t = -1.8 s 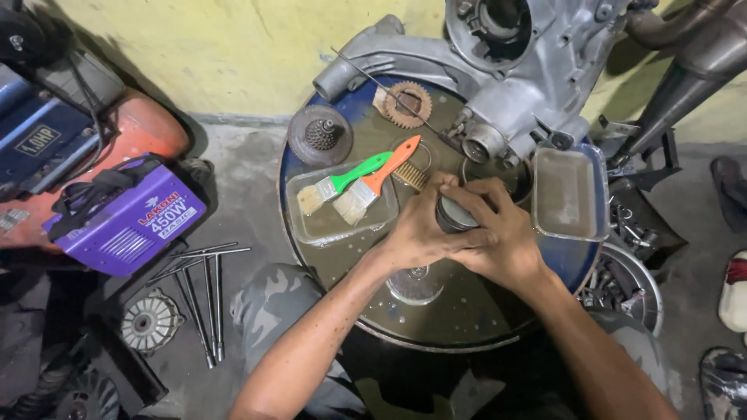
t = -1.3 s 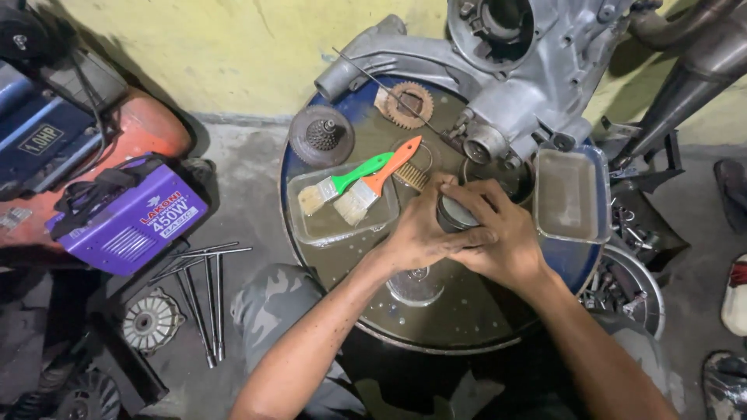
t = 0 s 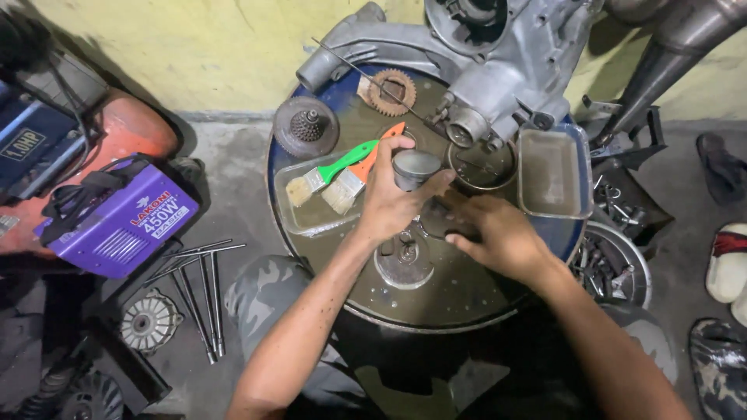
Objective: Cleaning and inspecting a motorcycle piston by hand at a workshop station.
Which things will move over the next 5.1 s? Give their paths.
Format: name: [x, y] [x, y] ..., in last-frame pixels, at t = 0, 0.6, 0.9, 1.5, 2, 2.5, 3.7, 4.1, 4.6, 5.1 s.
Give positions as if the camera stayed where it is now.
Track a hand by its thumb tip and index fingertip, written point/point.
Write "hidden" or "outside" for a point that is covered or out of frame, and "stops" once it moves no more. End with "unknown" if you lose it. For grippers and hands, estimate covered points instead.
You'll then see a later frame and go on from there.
grey metal piston: [414, 171] [412, 170] [424, 171] [413, 184] [423, 182] [429, 187] [428, 194] [425, 195] stops
thin black-handled scraping tool: hidden [469, 215] [488, 184] [471, 190] [476, 175] [472, 183] [473, 195] [466, 194] [461, 193] [458, 191]
left hand: [452, 177]/[412, 145] [441, 163]/[423, 147] [405, 144]/[418, 140] [401, 150]/[421, 147] [411, 155]/[417, 143] [439, 163]/[443, 160] [398, 153]/[414, 158] [412, 167]/[426, 166] [414, 162]/[426, 165] [403, 158]/[423, 167]
right hand: [448, 237]/[453, 218] [468, 227]/[462, 208] [495, 185]/[487, 183] [450, 184]/[455, 197] [458, 168]/[473, 182] [465, 175]/[479, 196] [460, 187]/[473, 204] [454, 185]/[468, 208] [444, 184]/[461, 205] [438, 184]/[457, 208]

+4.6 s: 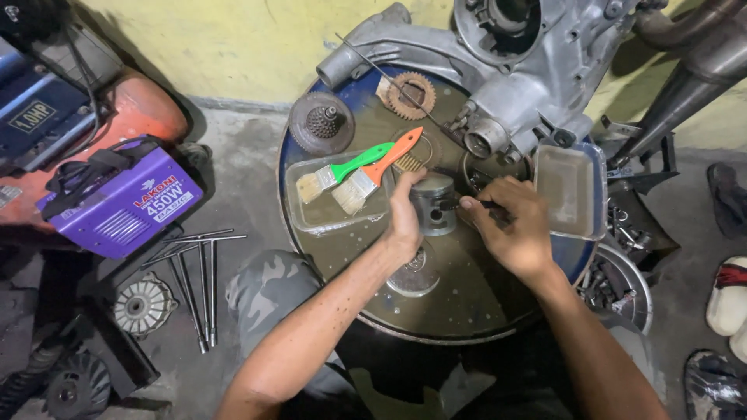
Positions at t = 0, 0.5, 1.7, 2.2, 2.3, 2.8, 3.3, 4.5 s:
grey metal piston: [434, 205] [433, 202] [439, 203] [453, 202] [455, 202] [436, 203] [429, 204] [432, 208]
left hand: [432, 169]/[442, 173] [420, 164]/[439, 175] [426, 159]/[441, 170] [447, 155]/[467, 175] [452, 157]/[470, 176] [438, 165]/[443, 180] [420, 163]/[429, 179] [430, 170]/[447, 182]
right hand: [462, 195]/[477, 218] [456, 195]/[473, 220] [445, 196]/[463, 212] [458, 190]/[473, 203] [458, 186]/[475, 204] [451, 187]/[466, 208] [452, 190]/[466, 211] [466, 199]/[474, 212]

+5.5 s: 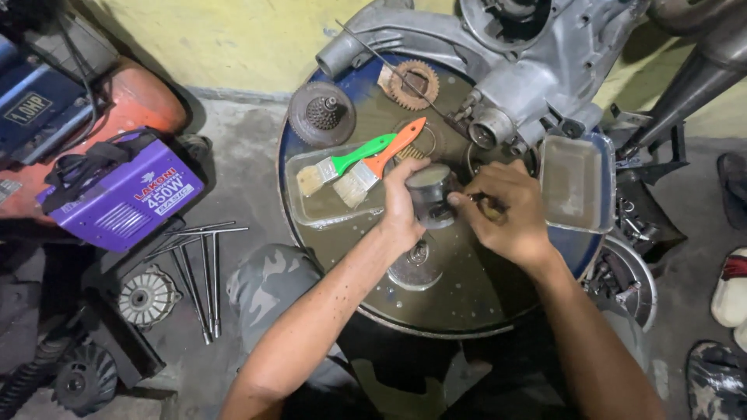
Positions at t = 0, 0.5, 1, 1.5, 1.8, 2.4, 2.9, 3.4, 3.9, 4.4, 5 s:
thin black-handled scraping tool: [479, 199] [496, 179] [507, 177] [510, 172] [499, 181] [502, 172] [488, 190] [491, 176] [500, 172] stops
right hand: [449, 191]/[467, 209] [487, 161]/[501, 190] [480, 165]/[495, 187] [479, 163]/[490, 190] [462, 174]/[474, 209] [481, 163]/[488, 193] [461, 179]/[466, 214] [479, 159]/[479, 195] [483, 156]/[485, 198] [486, 159]/[488, 192] [489, 156]/[490, 194]

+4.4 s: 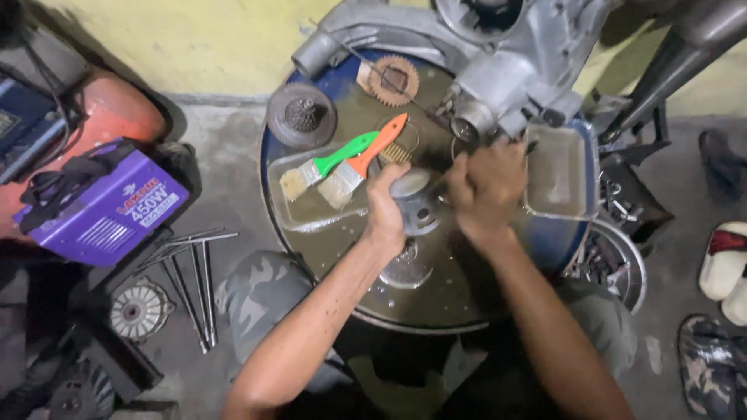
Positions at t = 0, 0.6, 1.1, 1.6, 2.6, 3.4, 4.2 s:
thin black-handled scraping tool: [483, 167] [487, 167] [485, 168] [483, 175] [493, 167] [506, 164] [490, 202]
left hand: [409, 164]/[410, 169] [412, 161]/[418, 170] [409, 162]/[418, 170] [418, 162]/[426, 172] [417, 167]/[426, 174] [405, 158]/[426, 175] [409, 154]/[418, 160]
right hand: [466, 152]/[470, 185] [469, 150]/[473, 187] [462, 154]/[465, 189] [447, 169]/[453, 204] [459, 154]/[466, 193] [491, 139]/[491, 175] [435, 228]/[447, 209]

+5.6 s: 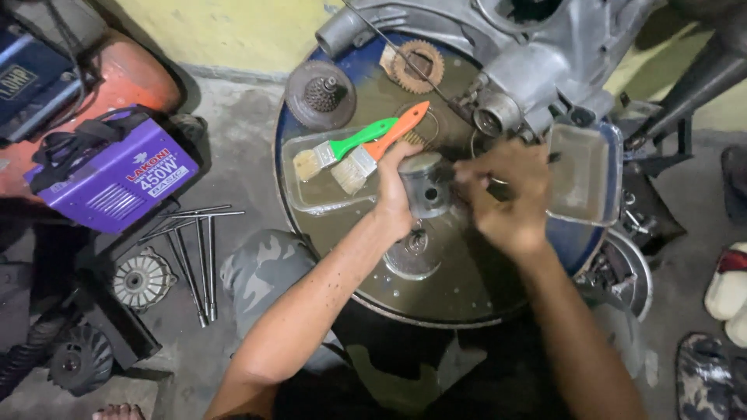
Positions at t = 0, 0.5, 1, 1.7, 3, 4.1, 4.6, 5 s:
grey metal piston: [426, 186] [427, 190] [431, 193] [461, 177] [434, 187] [434, 183] [439, 194] [434, 178]
thin black-handled scraping tool: [502, 170] [495, 177] [506, 172] [516, 164] [503, 178] [511, 175] stops
left hand: [425, 145]/[436, 160] [428, 153]/[439, 163] [435, 152]/[444, 160] [412, 136]/[445, 159] [423, 136]/[432, 146] [403, 133]/[446, 155] [414, 139]/[449, 162] [413, 135]/[446, 150]
right hand: [467, 166]/[455, 177] [457, 186]/[446, 193] [472, 180]/[463, 190] [498, 142]/[492, 157] [482, 150]/[493, 193] [494, 148]/[492, 188] [497, 146]/[497, 188] [490, 148]/[496, 188]

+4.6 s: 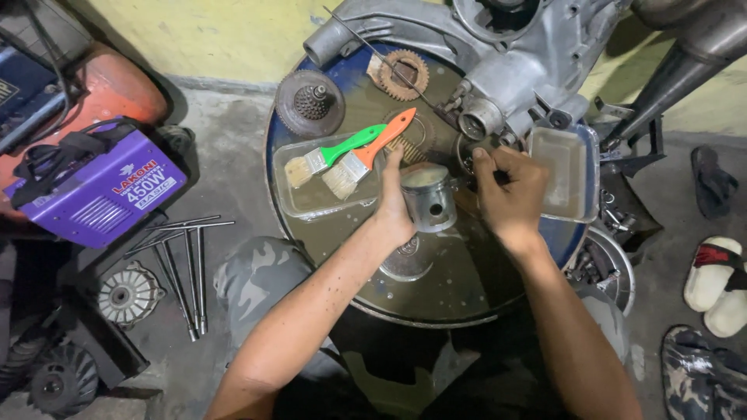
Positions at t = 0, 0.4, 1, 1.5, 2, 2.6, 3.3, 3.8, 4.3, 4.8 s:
grey metal piston: [428, 197] [423, 181] [425, 195] [416, 183] [421, 188] [409, 175] [407, 174] [407, 174] [409, 178] [423, 192]
thin black-handled scraping tool: [500, 177] [494, 177] [503, 175] [501, 174] [468, 179] [464, 180] [460, 181] [487, 195] [491, 202] [478, 174]
left hand: [403, 145]/[436, 166] [401, 140]/[433, 154] [402, 147]/[432, 164] [388, 143]/[420, 159] [389, 140]/[426, 162] [390, 138]/[421, 153] [390, 139]/[414, 150] [393, 136]/[412, 148] [394, 142]/[409, 150] [414, 156]/[427, 166]
right hand: [481, 149]/[484, 189] [475, 151]/[482, 190] [485, 150]/[491, 186] [475, 156]/[491, 184] [464, 190]/[462, 185] [461, 192]/[456, 190] [466, 185]/[463, 191] [449, 200]/[446, 183] [479, 219]/[475, 227] [446, 167]/[460, 199]

